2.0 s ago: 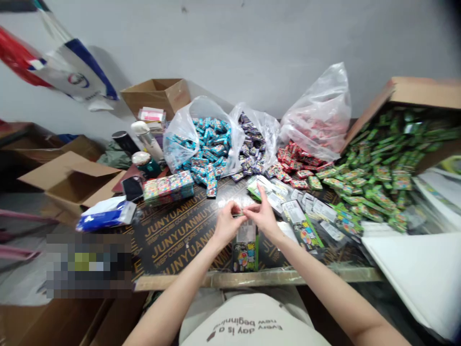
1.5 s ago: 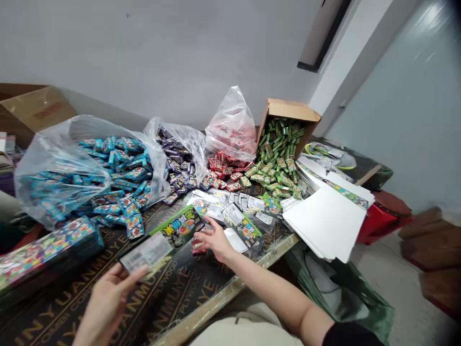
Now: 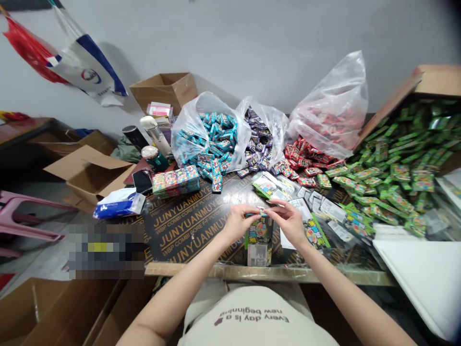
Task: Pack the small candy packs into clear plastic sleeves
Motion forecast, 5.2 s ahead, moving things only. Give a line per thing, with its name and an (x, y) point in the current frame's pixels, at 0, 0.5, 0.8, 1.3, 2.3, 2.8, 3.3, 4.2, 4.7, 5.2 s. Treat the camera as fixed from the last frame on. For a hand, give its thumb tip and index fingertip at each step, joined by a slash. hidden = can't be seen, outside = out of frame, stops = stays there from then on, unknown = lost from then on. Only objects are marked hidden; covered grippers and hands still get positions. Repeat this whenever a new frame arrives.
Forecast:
clear sleeve with printed card and candy: (259, 240) (260, 239) (258, 240) (257, 241) (178, 175) (176, 174) (179, 168) (177, 172) (186, 205) (174, 204)
clear sleeve with green printed card: hidden hidden hidden hidden (267, 192) (244, 197) (241, 210) (243, 213) (242, 213) (224, 208)
left hand: (262, 216)/(264, 214) (258, 219)/(264, 217) (256, 220)/(257, 218) (261, 218)/(256, 216) (186, 191)/(183, 164) (175, 186)/(180, 167) (178, 180)/(174, 160) (179, 187)/(180, 166) (187, 222)/(189, 197) (227, 208)/(234, 203)
right hand: (270, 213)/(271, 204) (275, 202)/(273, 201) (259, 211)/(261, 214) (259, 212)/(262, 209) (267, 201)/(271, 191) (256, 201)/(250, 191) (244, 220)/(240, 214) (247, 224)/(240, 216) (247, 224)/(240, 216) (234, 230)/(228, 216)

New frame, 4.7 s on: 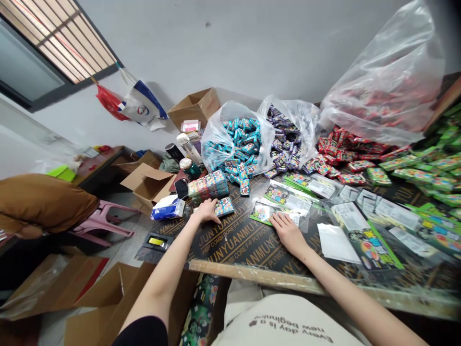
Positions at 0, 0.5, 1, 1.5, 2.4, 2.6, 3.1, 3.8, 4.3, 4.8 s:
clear sleeve with green printed card: (273, 215) (252, 211) (293, 244) (275, 243) (280, 249) (277, 235) (287, 237) (286, 245) (284, 247) (281, 237)
left hand: (220, 224)/(220, 201) (255, 211)/(263, 206) (276, 222)/(309, 219) (283, 234)/(294, 228) (276, 222)/(274, 232) (269, 215)/(270, 221) (273, 211)/(286, 213) (283, 219)/(283, 218) (279, 227)/(283, 222) (277, 213)/(284, 214)
right hand: (279, 227)/(270, 219) (265, 233)/(257, 219) (304, 209)/(302, 201) (288, 216)/(291, 205) (283, 220)/(283, 224) (282, 242)/(277, 236) (307, 208)/(293, 213) (296, 220)/(291, 218) (297, 236)/(290, 224) (296, 217)/(293, 218)

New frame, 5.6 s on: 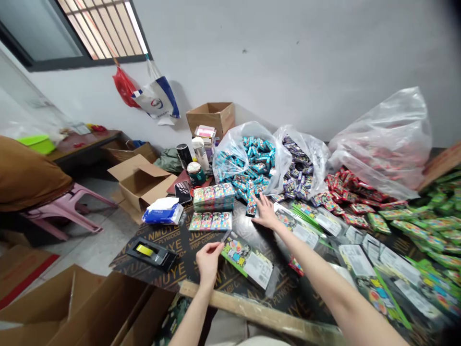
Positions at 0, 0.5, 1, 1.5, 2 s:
clear sleeve with green printed card: (246, 259) (241, 265) (241, 265) (257, 261) (259, 255)
blue candy packs: (251, 207) (264, 245) (275, 262) (294, 260) (287, 253)
left hand: (223, 246)/(222, 245) (270, 238)/(262, 247) (268, 252)/(270, 263) (273, 286)/(271, 241) (277, 276)/(271, 234)
right hand: (252, 218)/(253, 197) (276, 237)/(266, 233) (280, 280)/(279, 246) (296, 277)/(298, 250) (296, 274)/(299, 240)

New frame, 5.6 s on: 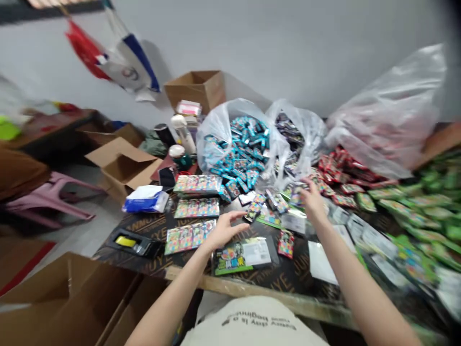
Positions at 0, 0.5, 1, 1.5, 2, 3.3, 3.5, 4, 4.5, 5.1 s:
clear sleeve with green printed card: (243, 256) (243, 256) (243, 256) (246, 259) (246, 260) (247, 257) (253, 258) (251, 254) stops
purple candy packs: (297, 195) (281, 250) (284, 255) (288, 250) (275, 256) hidden hidden hidden hidden hidden
red candy packs: (286, 243) (286, 243) (286, 243) (286, 243) (286, 243) (283, 258) (280, 259) hidden hidden hidden
green candy packs: hidden hidden hidden hidden hidden hidden hidden (376, 202) (327, 224) (296, 240)
left hand: (249, 225)/(250, 214) (273, 250)/(271, 249) (280, 253)/(288, 260) (266, 279)/(264, 239) (261, 278)/(260, 235) (265, 275)/(266, 235) (265, 273)/(267, 234) (264, 262)/(267, 231) (297, 245)/(289, 223) (271, 266)/(265, 228)
right hand: (287, 191)/(285, 179) (280, 267)/(279, 231) (284, 279)/(290, 233) (290, 262)/(290, 235) (282, 274)/(283, 237) (288, 273)/(284, 243) (286, 279)/(282, 244) (359, 203)/(377, 197) (321, 215)/(320, 226) (297, 252)/(300, 227)

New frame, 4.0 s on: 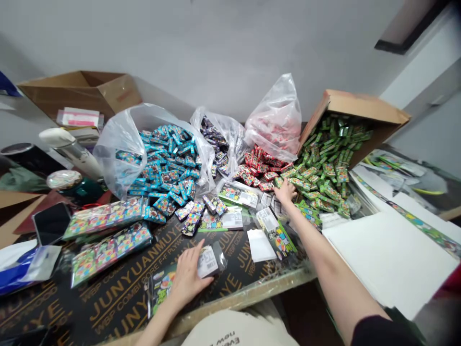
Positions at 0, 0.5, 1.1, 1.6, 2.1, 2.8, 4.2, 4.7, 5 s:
clear sleeve with green printed card: (186, 277) (182, 276) (186, 276) (185, 272) (210, 273) (210, 277) (210, 275) (207, 280) (205, 274)
green candy packs: (282, 183) (252, 212) (229, 239) (215, 254) hidden hidden hidden hidden hidden
left hand: (208, 275)/(205, 241) (229, 244)/(222, 225) (211, 277)/(203, 239) (201, 284)/(195, 238) (197, 243)/(208, 243) (207, 239)/(207, 235) (207, 244)/(207, 247) (210, 245)/(204, 250) (200, 244)/(203, 236)
right hand: (273, 187)/(282, 179) (247, 207)/(249, 216) (232, 250)/(230, 226) (221, 268)/(221, 228) (220, 230)/(228, 215) (219, 236)/(217, 232) (239, 227)/(241, 229) (206, 240)/(214, 239) (225, 223)/(223, 217)

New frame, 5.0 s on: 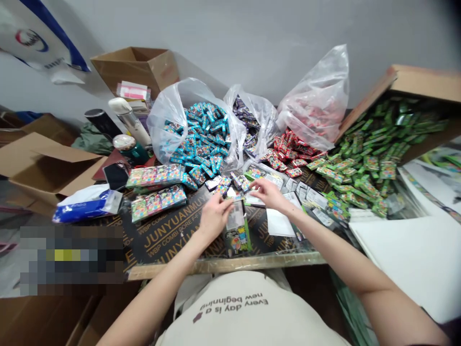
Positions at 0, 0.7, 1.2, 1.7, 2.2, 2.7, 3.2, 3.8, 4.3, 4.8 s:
clear sleeve with green printed card: (236, 229) (205, 229) (238, 223) (237, 234) (237, 234) (237, 235) (235, 232) (154, 202) stops
clear sleeve with green printed card: (265, 176) (265, 176) (265, 176) (265, 176) (265, 176) (265, 176) (265, 176) (261, 179) (206, 187) (234, 205)
left hand: (231, 206)/(233, 202) (228, 246)/(234, 227) (235, 200)/(234, 197) (238, 209)/(237, 210) (235, 217)/(244, 212) (234, 216)/(236, 216) (241, 223)/(237, 212) (171, 209)/(175, 198) (226, 199)/(218, 181) (238, 224)/(244, 214)
right hand: (252, 195)/(251, 190) (279, 211)/(276, 213) (260, 199)/(263, 190) (248, 208)/(249, 200) (256, 212)/(255, 200) (240, 212)/(245, 211) (241, 199)/(239, 193) (266, 185)/(265, 185) (225, 222)/(217, 207) (243, 200)/(242, 189)

